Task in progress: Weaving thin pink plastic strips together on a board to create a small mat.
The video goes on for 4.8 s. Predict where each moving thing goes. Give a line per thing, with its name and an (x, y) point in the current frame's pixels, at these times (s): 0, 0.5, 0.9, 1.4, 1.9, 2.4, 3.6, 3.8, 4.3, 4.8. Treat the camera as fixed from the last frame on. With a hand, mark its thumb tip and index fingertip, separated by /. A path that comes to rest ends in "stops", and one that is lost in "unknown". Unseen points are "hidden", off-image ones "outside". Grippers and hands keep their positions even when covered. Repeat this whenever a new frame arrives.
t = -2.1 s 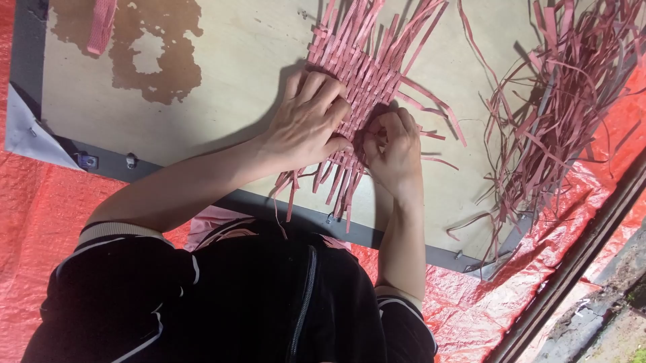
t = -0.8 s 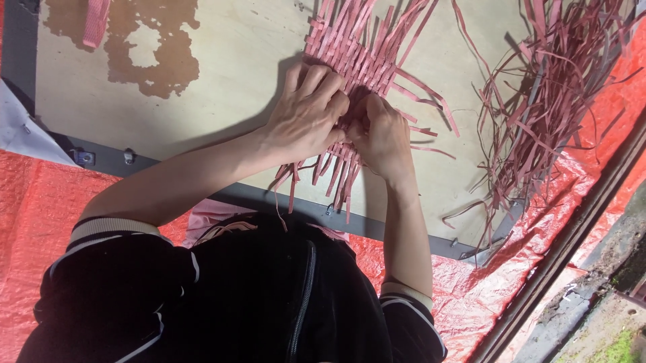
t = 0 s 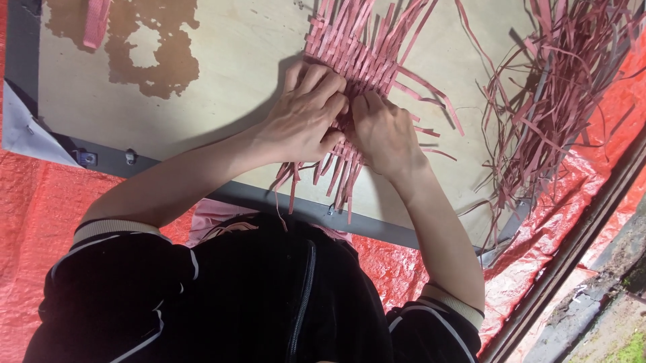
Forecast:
left hand: (338, 133)/(333, 107) (333, 109)/(334, 105) (336, 104)/(335, 107) (343, 117)/(340, 109) (341, 120)/(336, 103) (347, 129)/(337, 101) (341, 124)/(339, 102) (340, 126)/(341, 101) (340, 125)/(344, 104) (349, 128)/(337, 123)
right hand: (355, 115)/(363, 120) (368, 124)/(365, 119) (353, 126)/(358, 114) (385, 119)/(388, 115) (378, 122)/(377, 117) (362, 121)/(361, 113) (364, 126)/(357, 119) (363, 129)/(358, 121) (363, 126)/(360, 121) (360, 122)/(357, 115)

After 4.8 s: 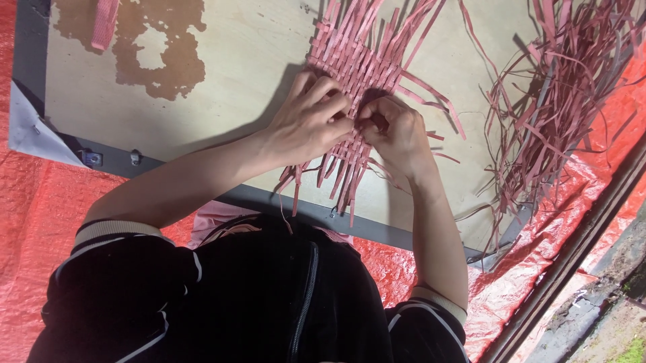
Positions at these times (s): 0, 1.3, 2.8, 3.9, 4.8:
left hand: (354, 133)/(342, 127) (337, 140)/(347, 134) (343, 129)/(343, 115) (341, 118)/(344, 107) (343, 125)/(342, 106)
right hand: (365, 127)/(361, 120) (369, 123)/(362, 120) (360, 124)/(365, 123) (380, 133)/(383, 127) (379, 133)/(379, 129)

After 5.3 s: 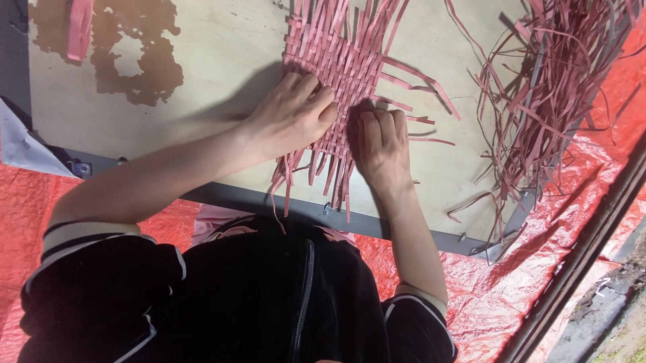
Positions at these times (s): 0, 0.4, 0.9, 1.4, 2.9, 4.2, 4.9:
left hand: (324, 102)/(319, 109) (317, 111)/(310, 117) (322, 107)/(325, 99) (328, 101)/(328, 99) (330, 102)/(315, 109) (328, 100)/(321, 108) (328, 100)/(320, 108)

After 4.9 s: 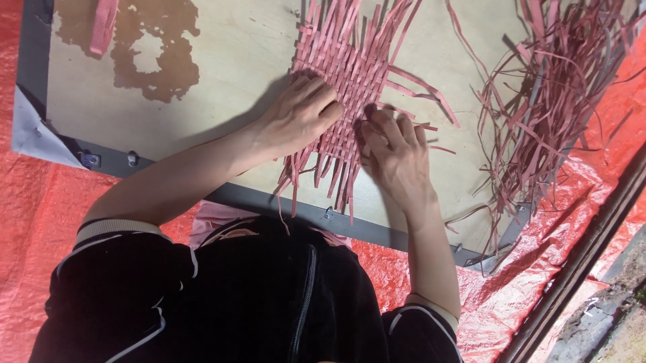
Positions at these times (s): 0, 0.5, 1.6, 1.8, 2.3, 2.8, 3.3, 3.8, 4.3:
pink woven mat: (333, 96) (334, 95) (335, 96) (333, 95) (332, 97) (333, 96) (333, 97) (326, 100) (335, 146)
left hand: (338, 106)/(330, 112) (335, 104)/(326, 114) (332, 108)/(327, 114) (330, 113)/(325, 116) (332, 108)/(329, 115) (327, 108)/(327, 114) (329, 118)/(331, 115) (332, 114)/(333, 124) (305, 178)/(308, 161)
right hand: (370, 132)/(364, 129) (356, 121)/(356, 119) (352, 126)/(354, 121) (356, 122)/(359, 116) (353, 124)/(351, 114) (354, 123)/(357, 118) (351, 125)/(356, 118) (361, 156)/(383, 139) (399, 140)/(394, 122)

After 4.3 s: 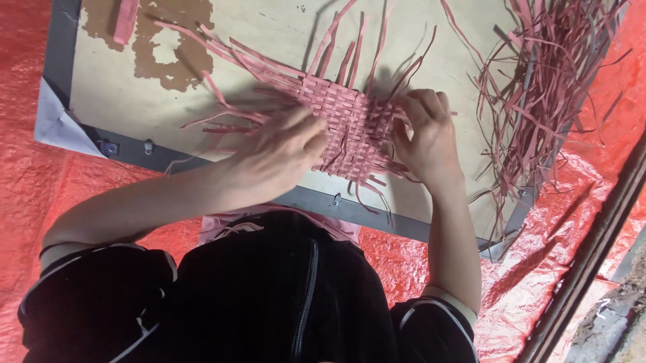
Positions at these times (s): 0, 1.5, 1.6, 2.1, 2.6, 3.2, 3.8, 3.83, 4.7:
pink woven mat: (341, 129) (340, 131) (340, 130) (338, 128) (337, 131) (336, 96) (341, 99) (341, 99) (351, 100)
left hand: (313, 160)/(316, 142) (326, 165)/(333, 131) (326, 178)/(336, 144) (310, 203)/(310, 189) (326, 174)/(325, 174) (290, 108)/(296, 105) (320, 150)/(314, 115) (320, 150)/(314, 116) (318, 100)/(322, 94)
right hand: (401, 122)/(396, 104) (348, 158)/(368, 117) (345, 161)/(377, 113) (351, 151)/(378, 94) (357, 140)/(374, 99) (393, 120)/(389, 118) (380, 129)/(381, 131) (380, 129)/(381, 131) (362, 107)/(354, 102)

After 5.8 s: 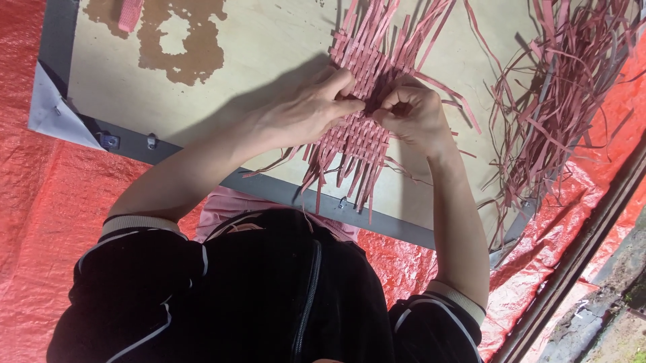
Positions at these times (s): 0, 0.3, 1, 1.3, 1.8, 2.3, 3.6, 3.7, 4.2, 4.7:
left hand: (344, 117)/(358, 107) (335, 110)/(349, 104) (344, 124)/(357, 106) (342, 122)/(355, 108) (343, 122)/(355, 109) (342, 124)/(344, 113) (338, 115)/(344, 110) (341, 124)/(348, 109) (344, 124)/(349, 111) (343, 127)/(356, 107)
right hand: (375, 115)/(381, 114) (369, 129)/(368, 120) (387, 104)/(378, 128) (381, 116)/(380, 122) (376, 118)/(378, 122) (378, 119)/(382, 129) (373, 118)/(378, 123) stops

